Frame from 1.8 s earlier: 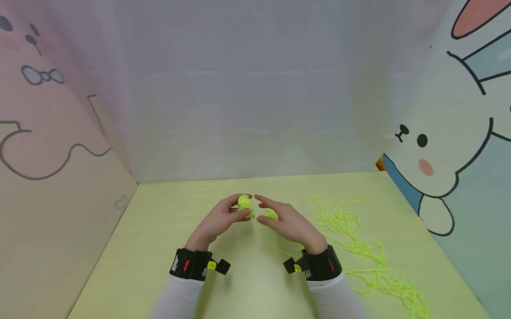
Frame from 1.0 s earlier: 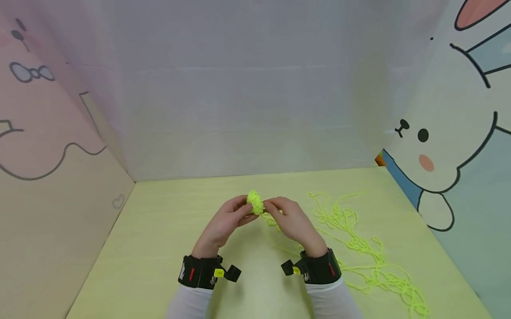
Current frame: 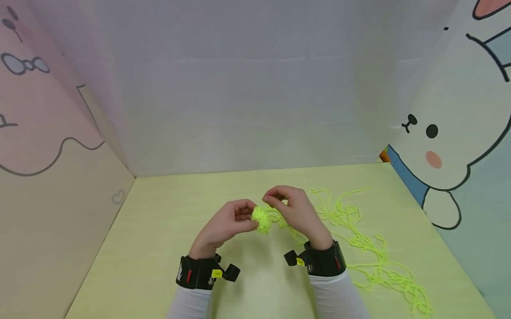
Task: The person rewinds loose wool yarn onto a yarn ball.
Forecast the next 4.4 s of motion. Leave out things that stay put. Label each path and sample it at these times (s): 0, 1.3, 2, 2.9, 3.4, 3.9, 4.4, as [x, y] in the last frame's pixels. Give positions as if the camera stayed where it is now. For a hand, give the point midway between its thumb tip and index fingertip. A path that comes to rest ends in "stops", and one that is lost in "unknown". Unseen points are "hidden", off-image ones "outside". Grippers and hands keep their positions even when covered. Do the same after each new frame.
neon yellow yarn ball: [261, 219] [249, 198] [260, 209] [262, 218] [255, 202] [247, 192] [250, 194]
left hand: [259, 220] [245, 197] [259, 207] [258, 215] [252, 196] [241, 188] [248, 192]
right hand: [262, 201] [257, 222] [267, 210] [263, 206] [261, 211] [253, 224] [259, 224]

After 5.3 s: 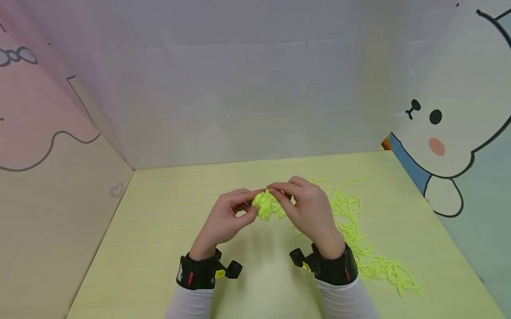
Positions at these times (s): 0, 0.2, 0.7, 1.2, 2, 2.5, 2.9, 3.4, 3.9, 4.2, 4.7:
neon yellow yarn ball: [264, 205] [264, 206] [252, 194] [247, 185] [263, 201] [268, 210] [250, 193] [248, 189] [259, 195] [271, 212] [267, 210]
loose neon yellow yarn: [359, 245] [359, 245] [354, 246] [347, 245] [349, 243] [348, 242] [344, 243] [342, 242] [347, 226] stops
left hand: [262, 202] [261, 203] [250, 190] [244, 185] [263, 202] [262, 202] [247, 190] [243, 188] [257, 194] [265, 211] [261, 210]
right hand: [270, 193] [268, 194] [260, 208] [251, 221] [266, 204] [271, 192] [260, 208] [256, 216] [266, 211] [273, 200] [274, 196]

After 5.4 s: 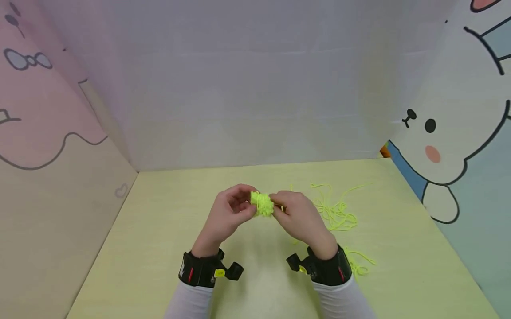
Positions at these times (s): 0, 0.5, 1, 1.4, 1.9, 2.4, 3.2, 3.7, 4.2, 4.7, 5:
neon yellow yarn ball: [262, 204] [256, 195] [268, 210] [262, 209] [248, 186] [251, 188] [270, 212] [269, 206] [257, 193] [260, 200] [260, 202]
left hand: [257, 200] [253, 194] [262, 208] [258, 205] [243, 185] [246, 190] [265, 213] [260, 206] [250, 196] [253, 201] [253, 202]
right hand: [266, 207] [262, 215] [269, 199] [267, 200] [256, 220] [255, 229] [267, 201] [272, 201] [264, 225] [267, 220] [266, 217]

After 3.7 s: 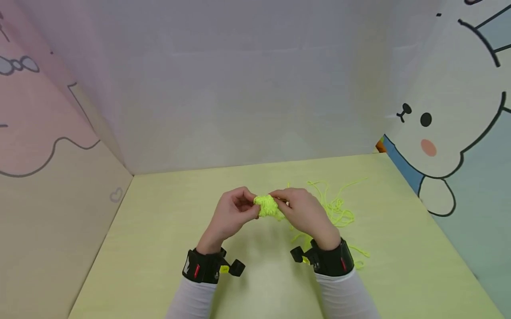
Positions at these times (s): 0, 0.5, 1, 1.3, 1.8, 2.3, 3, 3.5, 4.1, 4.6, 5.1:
neon yellow yarn ball: [267, 206] [254, 193] [257, 200] [258, 202] [262, 214] [264, 205] [258, 204] [246, 195] [259, 205] [262, 216] [253, 198]
left hand: [258, 206] [247, 196] [251, 202] [251, 203] [256, 215] [262, 203] [253, 204] [242, 192] [255, 203] [258, 213] [248, 195]
right hand: [270, 201] [262, 226] [265, 220] [264, 218] [265, 210] [264, 192] [260, 195] [260, 222] [271, 212] [267, 204] [262, 218]

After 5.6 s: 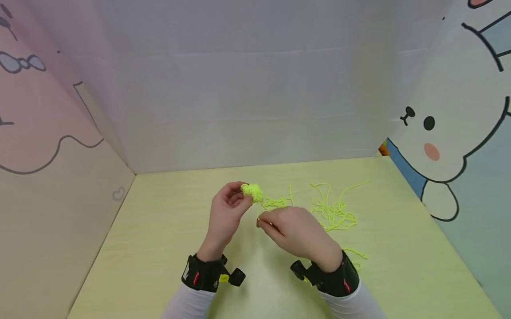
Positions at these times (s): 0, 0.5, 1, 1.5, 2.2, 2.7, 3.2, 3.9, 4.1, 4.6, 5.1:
neon yellow yarn ball: [253, 192] [259, 198] [268, 210] [269, 201] [251, 189] [254, 187] [257, 192] [259, 194] [258, 194] [271, 206] [278, 214]
loose neon yellow yarn: [334, 220] [335, 219] [342, 218] [339, 219] [334, 218] [329, 219] [338, 216] [335, 218] [334, 219] [345, 217] [349, 217]
left hand: [249, 192] [256, 196] [264, 207] [262, 196] [248, 188] [250, 187] [255, 192] [255, 193] [255, 194] [267, 208] [273, 218]
right hand: [260, 227] [261, 225] [271, 202] [274, 197] [260, 213] [257, 225] [268, 218] [263, 228] [262, 226] [274, 209] [278, 202]

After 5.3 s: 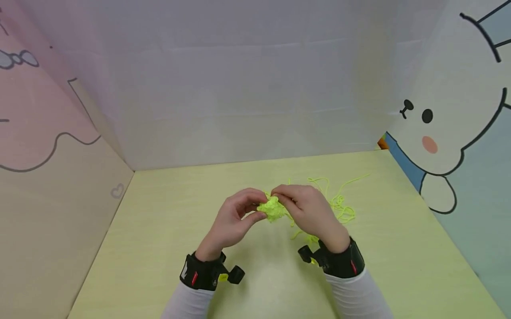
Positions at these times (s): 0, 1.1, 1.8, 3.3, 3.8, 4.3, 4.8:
neon yellow yarn ball: [272, 208] [252, 186] [264, 204] [246, 183] [252, 187] [261, 198] [267, 208]
loose neon yellow yarn: [340, 212] [333, 211] [336, 211] [326, 211] [334, 209] [339, 208] [340, 207]
left hand: [266, 210] [250, 188] [258, 206] [243, 186] [249, 188] [258, 199] [262, 212]
right hand: [272, 198] [264, 215] [272, 196] [256, 216] [266, 213] [272, 198] [270, 197]

